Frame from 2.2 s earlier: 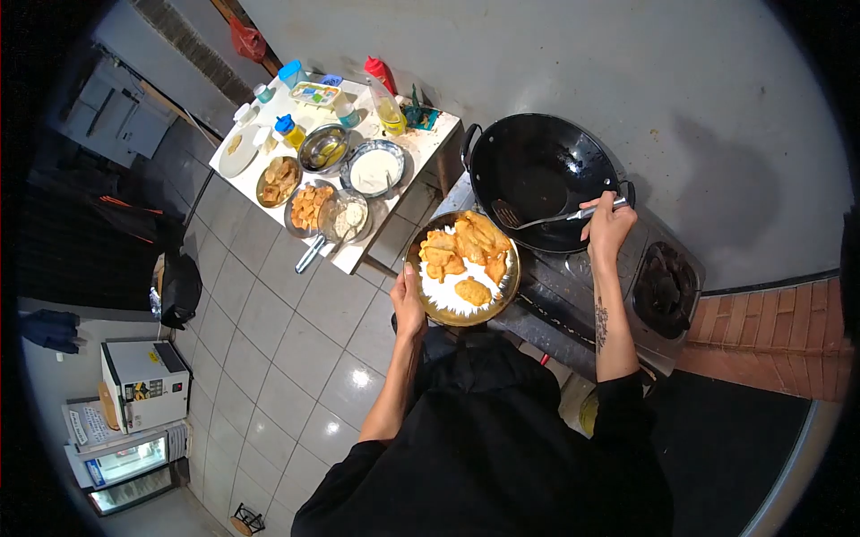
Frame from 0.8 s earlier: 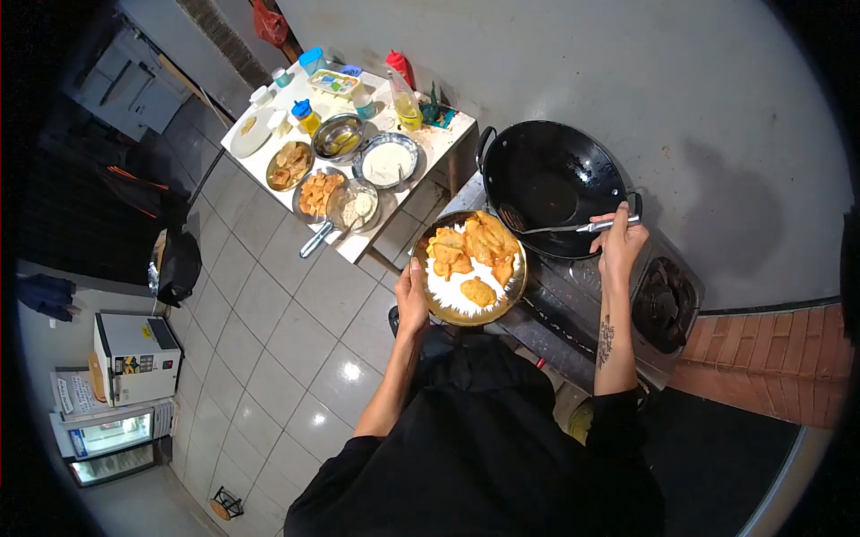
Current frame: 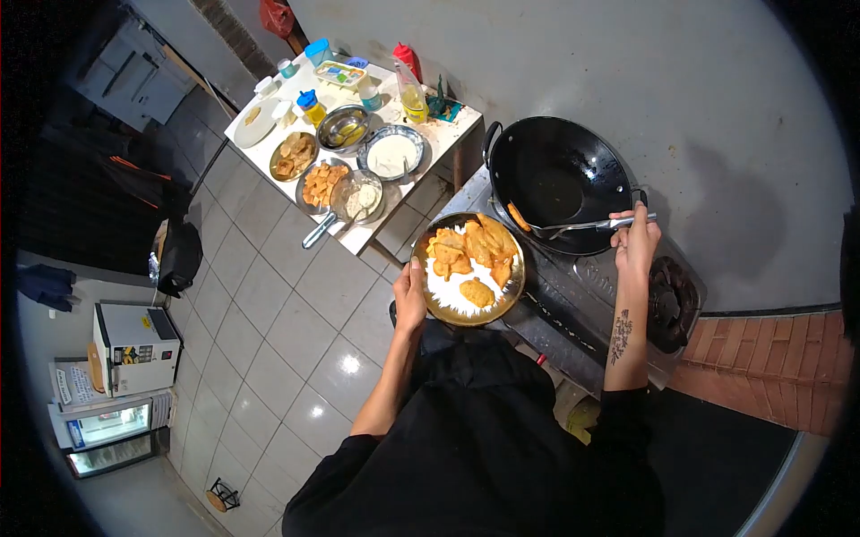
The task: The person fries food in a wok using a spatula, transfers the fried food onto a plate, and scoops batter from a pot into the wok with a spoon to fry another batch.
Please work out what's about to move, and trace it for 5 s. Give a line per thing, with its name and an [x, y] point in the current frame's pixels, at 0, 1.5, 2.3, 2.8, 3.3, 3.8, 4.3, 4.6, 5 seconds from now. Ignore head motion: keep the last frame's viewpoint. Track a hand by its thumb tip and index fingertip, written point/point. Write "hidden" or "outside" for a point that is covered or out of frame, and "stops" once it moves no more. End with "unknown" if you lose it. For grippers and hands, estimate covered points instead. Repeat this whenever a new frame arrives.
gold plate of fried fritters: [468, 268] [461, 277] [511, 311] [529, 318] [623, 339] [676, 309] stops
slotted metal spatula: [570, 226] [619, 220] [614, 269] [610, 255] stops
golden fried fritter: [517, 216] [488, 268] [538, 315] [558, 326] [643, 352] [689, 324] [688, 319] [693, 319] hidden
left hand: [415, 261]/[430, 266] [409, 272]/[423, 269] [472, 284]/[482, 291] [495, 283]/[505, 291] [610, 299]/[611, 308] [668, 271]/[659, 276] [668, 271]/[660, 269] [646, 323]/[649, 320] [473, 266]/[481, 265]
right hand: [640, 202]/[624, 213] [657, 266]/[650, 255] [630, 318]/[640, 301] [637, 346]/[641, 337] [641, 384]/[634, 372] [688, 346]/[685, 343] [683, 341]/[680, 339] [686, 360]/[683, 358] [563, 303]/[557, 295]

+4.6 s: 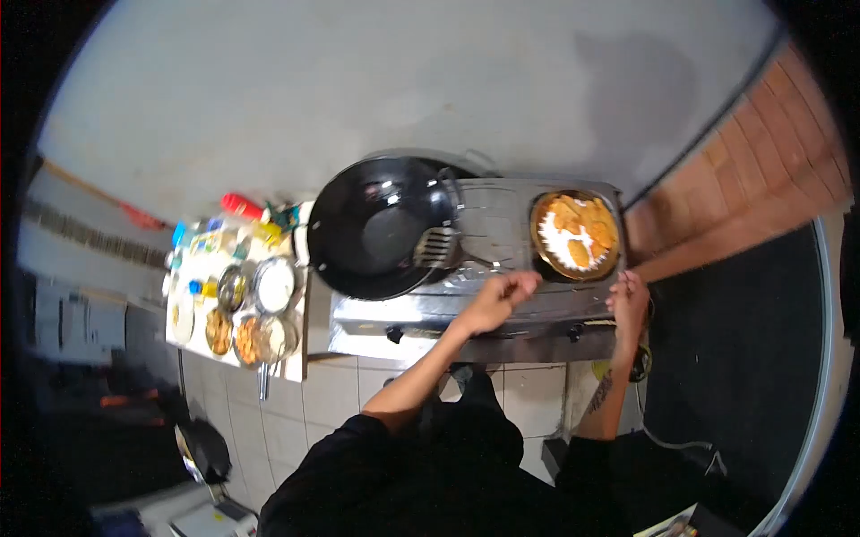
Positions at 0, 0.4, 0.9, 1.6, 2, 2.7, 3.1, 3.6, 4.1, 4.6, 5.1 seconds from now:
steel saucepan of batter: [275, 337] [275, 337] [271, 339] [271, 337] [251, 326] [280, 308] [282, 296] [278, 326] stops
metal spoon: [280, 356] [280, 356] [280, 356] [270, 339] [238, 337] [249, 320] [352, 241] [381, 237] [380, 237] [378, 236] [388, 233]
left hand: [531, 289]/[537, 282] [333, 360]/[347, 350] [257, 390]/[249, 385] [254, 374]/[261, 374] [227, 374]/[233, 372] [241, 361]/[244, 364] [258, 346]/[260, 355] [273, 363]/[274, 373] stops
right hand: [621, 276]/[620, 274] [414, 343]/[406, 339] [286, 369]/[299, 372] [278, 341]/[285, 348] [249, 337]/[255, 350] [270, 338]/[279, 354] [386, 275]/[387, 274] [421, 262]/[412, 254] [420, 265]/[411, 259] [414, 260]/[407, 257] [422, 258]/[422, 255]

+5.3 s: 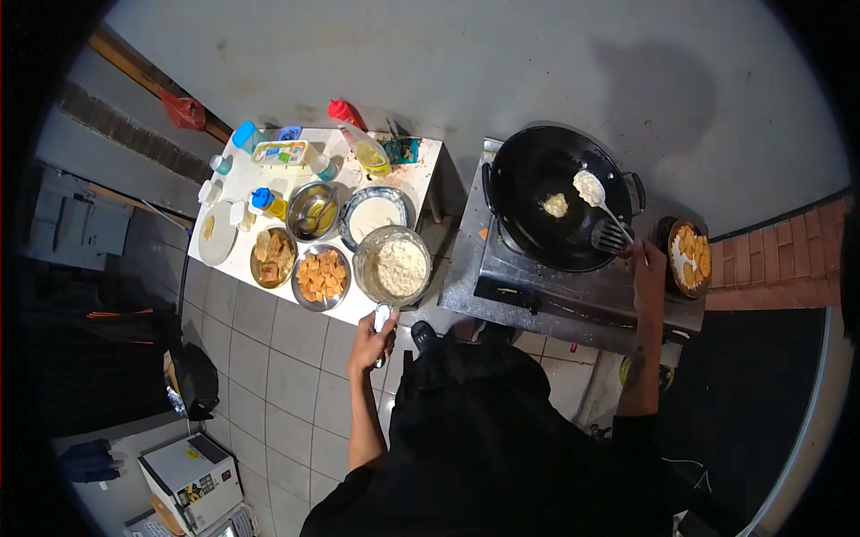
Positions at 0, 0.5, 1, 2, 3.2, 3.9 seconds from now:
steel saucepan of batter: [394, 266] [412, 245] [404, 239] [421, 229] [438, 216] [445, 220]
metal spoon: [606, 209] [450, 247] [431, 264] [441, 256] [448, 259] [465, 260]
left hand: [396, 312]/[392, 325] [412, 307]/[411, 307] [406, 307]/[402, 313] [424, 294]/[419, 300] [437, 283]/[429, 292] [444, 287]/[438, 294]
right hand: [636, 241]/[630, 251] [498, 273]/[497, 272] [458, 284]/[464, 292] [473, 275]/[469, 294] [484, 277]/[480, 297] [497, 280]/[490, 300]

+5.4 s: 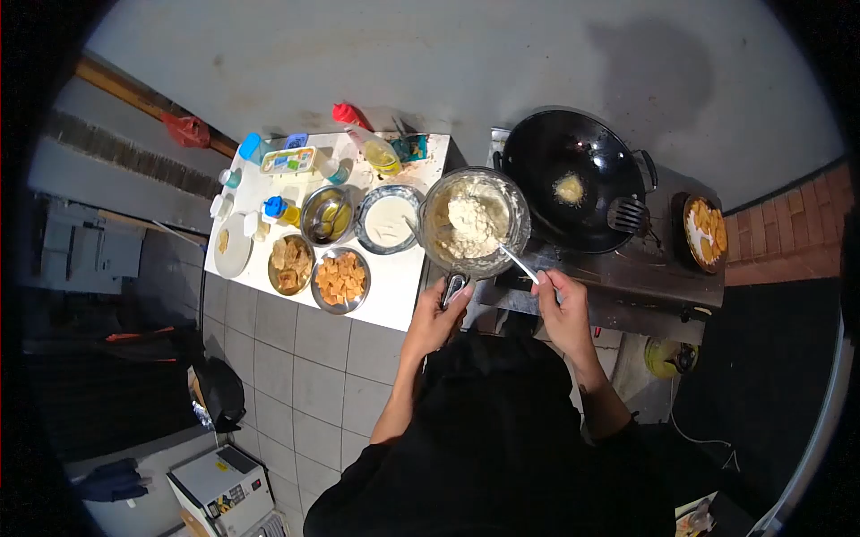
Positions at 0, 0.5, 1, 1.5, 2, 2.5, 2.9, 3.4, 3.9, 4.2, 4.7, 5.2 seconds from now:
slotted metal spatula: [645, 224] [645, 224] [645, 224] [645, 224] [645, 224] [645, 224] [646, 227] [661, 185] [628, 181] [634, 185] stops
steel saucepan of batter: [473, 223] [472, 224] [471, 229] [403, 283] [393, 287] [398, 282] stops
metal spoon: [507, 251] [506, 253] [493, 250] [417, 300] stops
left hand: [470, 289]/[463, 299] [469, 292]/[465, 297] [468, 295]/[462, 301] [406, 333]/[403, 332] [399, 331]/[397, 328] [364, 297]/[356, 291] [482, 183]/[473, 183] [503, 166]/[490, 174] [500, 170]/[490, 173] [499, 170]/[490, 174] [501, 169]/[493, 174] [494, 169]/[486, 174]
right hand: [539, 277]/[536, 292] [538, 275]/[537, 291] [520, 278]/[521, 289] [468, 294]/[478, 289] [511, 289]/[512, 285] [670, 262]/[678, 241] [663, 257]/[667, 244] [685, 210]/[688, 200] [636, 165]/[642, 176] [640, 164]/[647, 176] [644, 163]/[653, 180] [643, 167]/[651, 183]

